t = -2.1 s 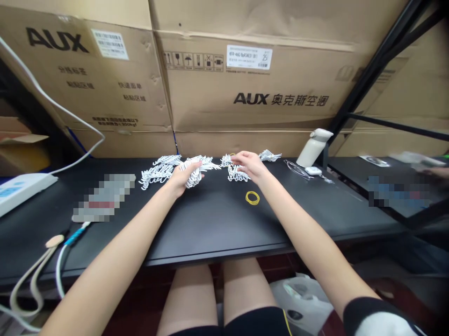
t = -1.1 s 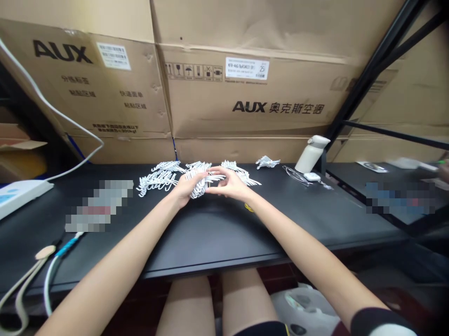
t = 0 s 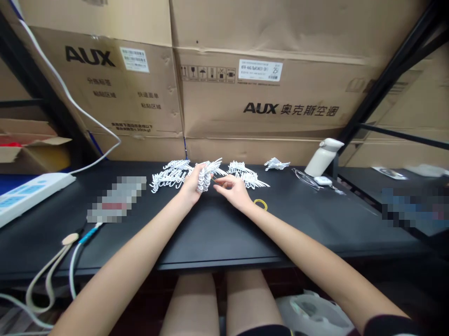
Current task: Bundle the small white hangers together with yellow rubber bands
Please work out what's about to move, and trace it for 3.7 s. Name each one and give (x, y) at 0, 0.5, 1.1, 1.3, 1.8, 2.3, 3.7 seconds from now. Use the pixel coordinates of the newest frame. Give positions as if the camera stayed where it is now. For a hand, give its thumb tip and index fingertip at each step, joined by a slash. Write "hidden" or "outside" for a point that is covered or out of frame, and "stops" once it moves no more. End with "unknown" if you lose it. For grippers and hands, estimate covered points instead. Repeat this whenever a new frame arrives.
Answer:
bundle of small white hangers: (207, 175) (207, 175) (208, 178) (206, 180) (210, 184) (211, 187) (216, 186)
yellow rubber band: (212, 179) (212, 180) (217, 177) (217, 181) (224, 182) (227, 186) (218, 184)
left hand: (205, 165)/(206, 167) (206, 164)/(207, 170) (210, 165)/(210, 170) (211, 166)/(209, 171) (216, 172)/(216, 175) (219, 176)/(218, 178) (226, 185)/(229, 179)
right hand: (216, 186)/(215, 184) (214, 187)/(214, 190) (221, 180)/(220, 182) (222, 180)/(221, 181) (227, 173)/(224, 174) (228, 176)/(231, 179) (231, 168)/(231, 160)

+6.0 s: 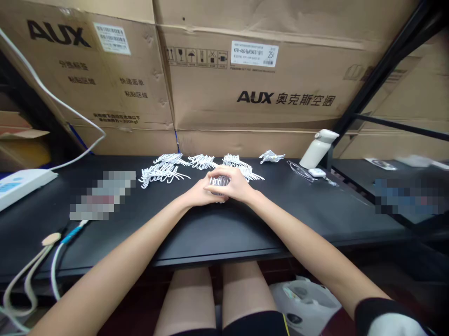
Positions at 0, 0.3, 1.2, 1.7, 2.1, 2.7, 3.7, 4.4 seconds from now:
bundle of small white hangers: (219, 182) (217, 182) (217, 178) (211, 176) (213, 175) (213, 176) stops
left hand: (225, 199)/(225, 177) (227, 199)/(227, 184) (218, 195)/(223, 177) (217, 190)/(220, 175) (217, 185)/(221, 172) (218, 186)/(221, 178) (219, 187)/(220, 180) (219, 189)/(217, 184)
right hand: (206, 188)/(208, 180) (206, 188)/(206, 182) (222, 163)/(223, 166) (217, 176)/(218, 176) (221, 174)/(223, 175) (220, 166)/(222, 164) (214, 177)/(214, 179) (213, 181)/(214, 183)

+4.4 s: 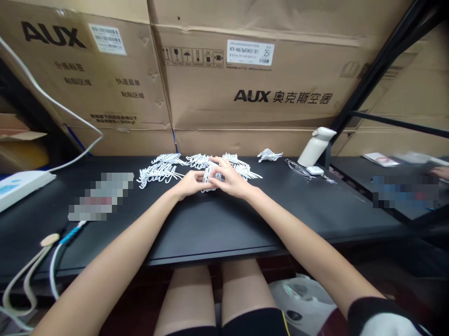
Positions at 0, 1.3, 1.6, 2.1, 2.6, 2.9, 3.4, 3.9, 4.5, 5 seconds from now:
bundle of small white hangers: (210, 178) (213, 178) (211, 178) (215, 177) (214, 175) (221, 176) (217, 180) (213, 179) (213, 178) (212, 175)
left hand: (217, 188)/(215, 183) (211, 180)/(217, 178) (210, 179)/(216, 176) (211, 181)/(215, 173) (219, 180)/(217, 168) (212, 169)/(207, 159) (221, 187)/(224, 184) (217, 180)/(216, 178) stops
right hand: (211, 180)/(212, 182) (213, 175)/(213, 178) (211, 176)/(213, 177) (223, 163)/(223, 166) (214, 164)/(218, 165) (219, 160)/(217, 168) (214, 163)/(214, 166) (213, 173)/(212, 174) (211, 173)/(213, 175) (223, 160)/(221, 163)

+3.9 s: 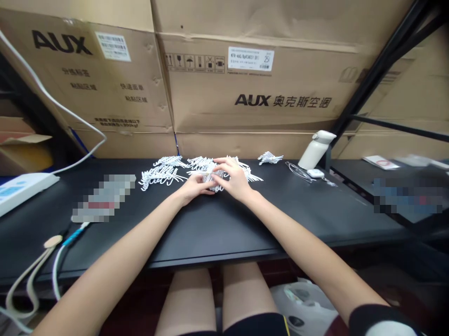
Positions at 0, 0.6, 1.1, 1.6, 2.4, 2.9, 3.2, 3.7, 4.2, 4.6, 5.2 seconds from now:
bundle of small white hangers: (215, 181) (214, 180) (213, 178) (210, 178) (209, 179) (210, 179) (211, 178) (206, 169) (209, 169) (213, 162) (211, 170)
left hand: (218, 183)/(218, 181) (219, 181)/(217, 180) (218, 182)/(218, 178) (213, 180)/(217, 175) (215, 184)/(218, 178) (215, 177)/(218, 178) (218, 177)/(216, 177) (207, 175)/(201, 165) (207, 176)/(206, 162) (212, 171)/(209, 166) (213, 179)/(211, 170)
right hand: (214, 175)/(213, 176) (213, 175)/(214, 177) (224, 162)/(222, 165) (218, 166)/(219, 166) (214, 173)/(220, 168) (214, 169)/(217, 169) (217, 164)/(220, 167) (207, 178)/(212, 181) (210, 178)/(213, 174) (220, 164)/(223, 165) (216, 171)/(219, 167)

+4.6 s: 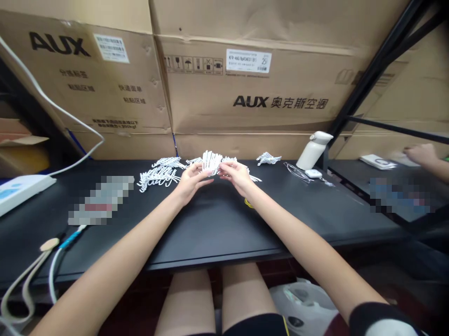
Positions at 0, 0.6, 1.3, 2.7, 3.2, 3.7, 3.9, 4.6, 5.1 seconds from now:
bundle of small white hangers: (212, 163) (209, 171) (208, 172) (254, 152) (271, 168) (274, 169) (275, 169) (280, 170) (280, 170)
left hand: (211, 172)/(208, 167) (212, 180)/(210, 171) (210, 173)/(210, 169) (192, 158)/(208, 170) (190, 158)/(207, 168) (192, 159)/(207, 169) (192, 159)/(207, 170) (192, 159)/(207, 170) (200, 162)/(208, 172)
right hand: (219, 165)/(222, 166) (215, 172)/(218, 168) (212, 175)/(216, 167) (270, 142)/(263, 150) (288, 161)/(282, 165) unknown

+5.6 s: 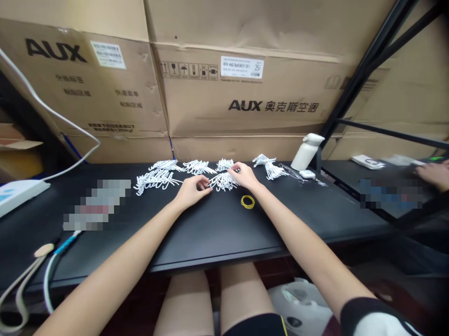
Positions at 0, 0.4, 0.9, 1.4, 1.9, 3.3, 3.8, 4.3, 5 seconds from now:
single small white hanger: hidden hidden (213, 181) hidden hidden hidden hidden (212, 183) (210, 191)
left hand: (214, 189)/(210, 184) (214, 185)/(214, 185) (212, 186)/(212, 187) (215, 189)/(217, 184) (211, 187)/(211, 180) (211, 187)/(211, 181) (208, 186)/(208, 175) (218, 186)/(216, 185) (216, 194)/(219, 190)
right hand: (230, 170)/(231, 170) (233, 174)/(233, 175) (235, 175)/(235, 174) (235, 176)/(235, 172) (237, 181)/(235, 174) (236, 177)/(233, 174) (248, 175)/(246, 170) (210, 179)/(209, 170) (233, 165)/(234, 166)

